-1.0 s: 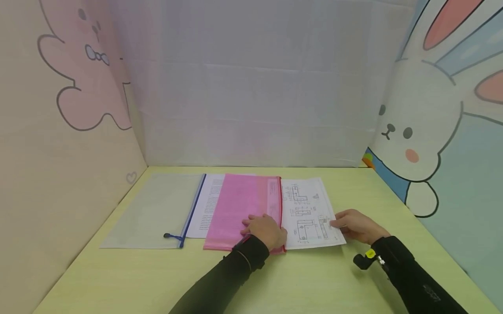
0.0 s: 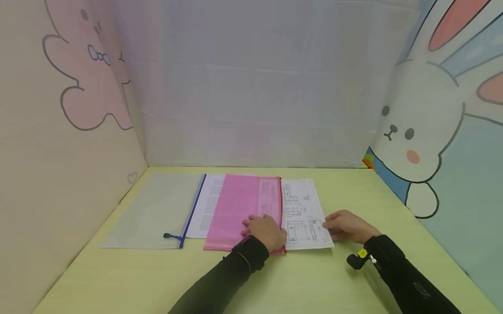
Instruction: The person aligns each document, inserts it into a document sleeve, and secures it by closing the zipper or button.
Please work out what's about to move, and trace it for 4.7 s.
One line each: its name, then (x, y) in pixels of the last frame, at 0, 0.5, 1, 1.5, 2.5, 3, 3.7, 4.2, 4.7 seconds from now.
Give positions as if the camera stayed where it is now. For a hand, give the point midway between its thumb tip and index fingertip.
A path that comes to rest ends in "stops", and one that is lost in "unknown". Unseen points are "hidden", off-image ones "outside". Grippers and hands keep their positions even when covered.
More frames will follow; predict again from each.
white sheet with diagrams: (294, 213) (290, 212) (283, 212) (284, 213) (280, 211) (275, 212) (274, 210) (268, 210) (262, 210)
right hand: (321, 225) (317, 224) (312, 224) (313, 224) (308, 225) (303, 225) (301, 222) (295, 222) (292, 223)

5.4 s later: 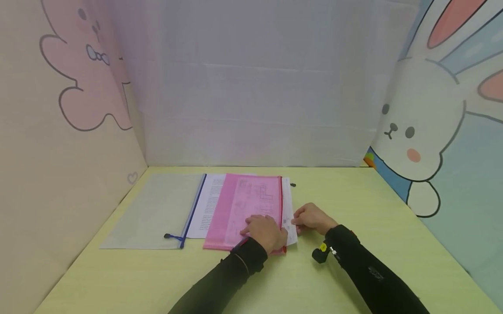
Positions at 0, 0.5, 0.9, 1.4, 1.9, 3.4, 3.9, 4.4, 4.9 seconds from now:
white sheet with diagrams: (263, 209) (258, 209) (256, 209) (251, 209) (250, 209) (259, 209) (267, 209) stops
pink sleeve with red zipper: (247, 210) (246, 210) (247, 210) (248, 210) (248, 210) (257, 210) (267, 210) stops
left hand: (273, 224) (272, 224) (273, 223) (275, 223) (275, 222) (277, 236) (273, 243) stops
right hand: (291, 222) (288, 225) (287, 224) (281, 223) (282, 223) (302, 212) (323, 208) (329, 209) unknown

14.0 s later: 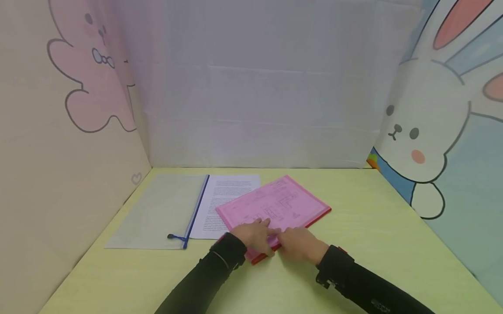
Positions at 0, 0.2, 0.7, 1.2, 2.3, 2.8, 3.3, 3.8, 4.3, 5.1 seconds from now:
white sheet with diagrams: (273, 211) (273, 211) (271, 212) (263, 212) stops
pink sleeve with red zipper: (272, 212) (272, 213) (270, 212) (262, 213) stops
right hand: (278, 246) (278, 251) (283, 249) (295, 237) (294, 229) (294, 233) (296, 237) (296, 240) (299, 244) (299, 247)

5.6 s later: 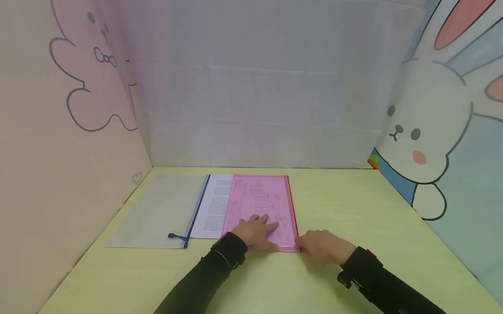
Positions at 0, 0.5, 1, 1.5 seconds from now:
right hand: (301, 252) (295, 236) (278, 231) (269, 232)

